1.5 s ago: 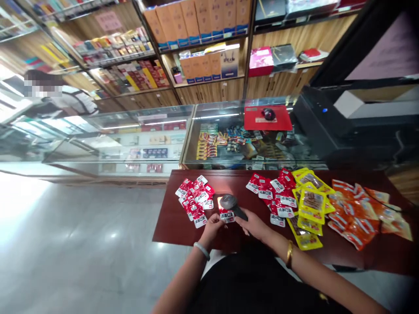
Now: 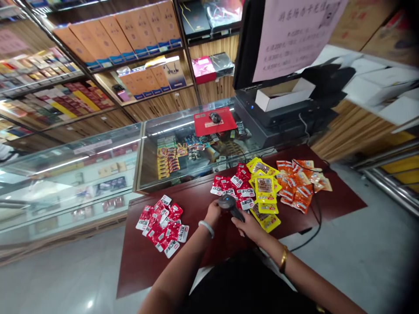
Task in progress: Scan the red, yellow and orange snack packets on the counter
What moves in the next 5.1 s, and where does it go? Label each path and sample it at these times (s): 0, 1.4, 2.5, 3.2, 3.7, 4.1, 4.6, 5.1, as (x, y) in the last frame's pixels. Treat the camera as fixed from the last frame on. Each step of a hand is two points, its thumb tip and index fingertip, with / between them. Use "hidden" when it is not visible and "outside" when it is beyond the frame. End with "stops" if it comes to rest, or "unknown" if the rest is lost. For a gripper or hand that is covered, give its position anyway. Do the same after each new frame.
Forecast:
handheld barcode scanner: (230, 205) (192, 215) (213, 209) (237, 195) (208, 210) (178, 231) (202, 221) (240, 209)
red snack packet: hidden (193, 221) (185, 216) (195, 212) hidden hidden hidden hidden
red snack packet: (217, 185) (217, 185) (217, 185) (217, 187) (200, 214) (189, 198) stops
red snack packet: hidden hidden hidden hidden hidden (179, 239) (176, 234) (198, 214)
left hand: (228, 205)/(225, 203) (189, 224)/(189, 232) (185, 214)/(177, 210) (218, 194)/(212, 190) (202, 222)/(200, 220) (186, 241)/(183, 239) (182, 231)/(166, 224) (223, 202)/(215, 197)
right hand: (232, 218)/(232, 215) (194, 227)/(196, 221) (216, 223)/(217, 217) (240, 206)/(240, 207) (212, 223)/(213, 218) (181, 246)/(185, 239) (205, 235)/(207, 226) (243, 223)/(243, 221)

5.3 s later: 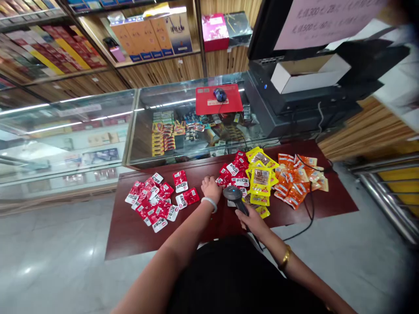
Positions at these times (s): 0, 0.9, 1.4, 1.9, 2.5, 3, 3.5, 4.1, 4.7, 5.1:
handheld barcode scanner: (236, 197) (188, 204) (204, 206) (247, 201) (258, 183) (223, 193) (180, 211) (221, 194) (255, 179) (251, 179)
red snack packet: (221, 181) (176, 197) (160, 199) hidden hidden hidden hidden hidden hidden hidden
red snack packet: hidden hidden hidden (232, 170) (241, 165) (208, 192) (167, 216) (164, 205) hidden hidden
red snack packet: hidden hidden hidden hidden hidden hidden hidden (238, 161) (241, 156) (231, 171)
left hand: (223, 184)/(216, 181) (187, 199)/(183, 194) (165, 198)/(157, 194) (231, 181)/(229, 173) (239, 168)/(236, 165) (205, 190)/(203, 195) (169, 209)/(170, 214) (210, 184)/(209, 179) (242, 164)/(234, 160) (232, 174)/(229, 172)
right hand: (236, 210)/(236, 209) (191, 220)/(193, 208) (207, 222)/(208, 212) (246, 215)/(246, 211) (258, 193)/(256, 193) (223, 207)/(225, 205) (182, 226)/(186, 216) (222, 207)/(223, 204) (255, 189)/(254, 191) (252, 191)/(250, 191)

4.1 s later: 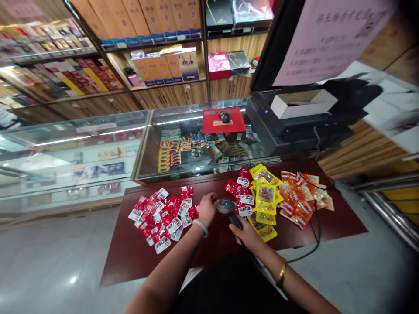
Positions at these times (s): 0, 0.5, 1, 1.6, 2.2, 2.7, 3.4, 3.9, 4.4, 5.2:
handheld barcode scanner: (228, 210) (261, 196) (257, 196) (189, 220) (190, 214) (240, 206) (239, 206) (184, 220) (188, 220) (261, 213)
red snack packet: (244, 177) (246, 173) (237, 187) (182, 225) (164, 219) hidden hidden hidden hidden hidden
red snack packet: hidden hidden hidden (230, 191) (230, 191) (235, 187) (226, 187) (168, 217) (141, 219) hidden
left hand: (216, 200)/(215, 194) (247, 180)/(238, 176) (237, 190)/(234, 188) (187, 228)/(184, 231) (175, 220)/(165, 214) (227, 193)/(225, 190) (214, 189)/(215, 189) (174, 213)/(174, 217) (153, 216)/(149, 218) (248, 196)/(241, 191)
right hand: (230, 224)/(230, 221) (262, 206)/(260, 208) (259, 208)/(257, 208) (191, 236)/(193, 228) (191, 230)/(193, 222) (241, 219)/(240, 217) (240, 220)/(239, 217) (186, 236)/(188, 226) (190, 239)/(192, 227) (262, 227)/(259, 223)

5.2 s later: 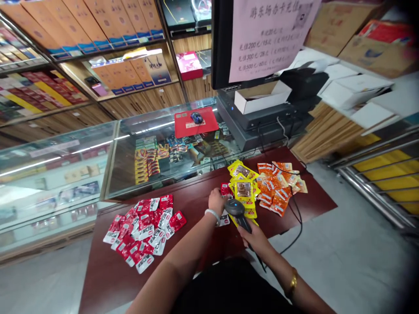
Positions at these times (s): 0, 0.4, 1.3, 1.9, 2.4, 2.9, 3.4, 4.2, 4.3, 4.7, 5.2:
handheld barcode scanner: (237, 211) (238, 212) (167, 231) (154, 238) (216, 221) (235, 214) (235, 211) (194, 222) (179, 227) (148, 247) (148, 240)
red snack packet: (225, 199) (225, 200) (165, 231) (132, 246) hidden hidden hidden hidden hidden hidden hidden
red snack packet: hidden hidden hidden hidden hidden (223, 198) (224, 199) (183, 219) (174, 227) (153, 246) (134, 245)
left hand: (227, 195)/(221, 191) (228, 198)/(222, 196) (171, 233)/(172, 231) (145, 242)/(135, 240) (211, 214)/(209, 210) (223, 205)/(221, 200) (222, 203)/(221, 201) (185, 222)/(179, 223) (176, 229)/(170, 230) (153, 247)/(148, 249) (141, 241)/(130, 242)
right hand: (237, 226)/(237, 221) (239, 225)/(239, 220) (167, 249)/(174, 236) (158, 257)/(163, 244) (216, 237)/(218, 230) (237, 228)/(236, 224) (234, 226)/(235, 222) (195, 241)/(199, 230) (179, 246)/(185, 233) (147, 266)/(157, 253) (147, 261)/(154, 249)

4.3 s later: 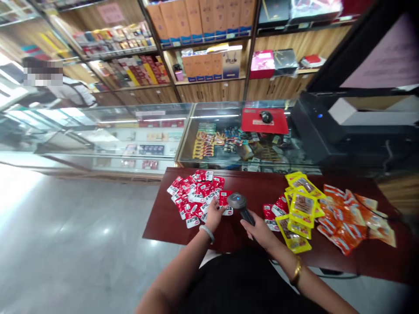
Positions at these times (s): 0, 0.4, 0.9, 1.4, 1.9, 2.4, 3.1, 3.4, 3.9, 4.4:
handheld barcode scanner: (240, 204) (212, 208) (214, 202) (260, 216) (295, 224) (263, 209) (206, 209) (205, 203) (245, 209) (300, 220)
red snack packet: (226, 203) (206, 210) (192, 202) hidden hidden hidden hidden hidden hidden hidden
red snack packet: (269, 216) (269, 216) (269, 216) (269, 216) (271, 212) (244, 212) (203, 211) (191, 199) hidden hidden
left hand: (228, 206)/(221, 204) (207, 210)/(201, 210) (198, 202)/(189, 198) (246, 212)/(245, 205) (281, 222)/(279, 219) unknown
right hand: (241, 220)/(241, 213) (212, 221)/(214, 216) (215, 217)/(216, 211) (262, 232)/(260, 224) (296, 238)/(291, 234) (265, 224)/(262, 219) (208, 222)/(210, 216) (206, 218)/(209, 211) (248, 224)/(247, 216) (302, 235)/(296, 231)

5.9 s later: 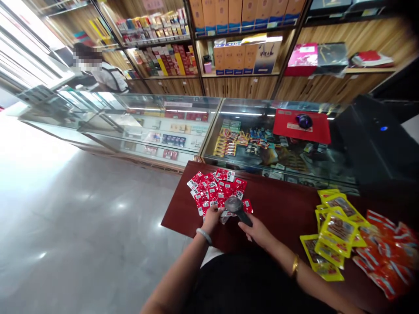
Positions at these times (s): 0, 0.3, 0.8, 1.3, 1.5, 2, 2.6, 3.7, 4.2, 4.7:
handheld barcode scanner: (236, 208) (234, 206) (263, 217) (356, 254) (395, 268) (383, 259) (324, 221) (325, 214) (384, 252) (388, 257)
yellow snack packet: (338, 229) (338, 229) (338, 229) (338, 229) (338, 229) (343, 227) (290, 208) hidden (288, 188) (288, 188)
right hand: (239, 222)/(239, 216) (236, 221)/(236, 214) (263, 234)/(262, 224) (363, 278)/(348, 265) (404, 294)/(381, 279) (395, 286)/(372, 272) (328, 240)/(319, 234) (328, 228)/(322, 229) (388, 269)/(368, 260) (395, 277)/(372, 265)

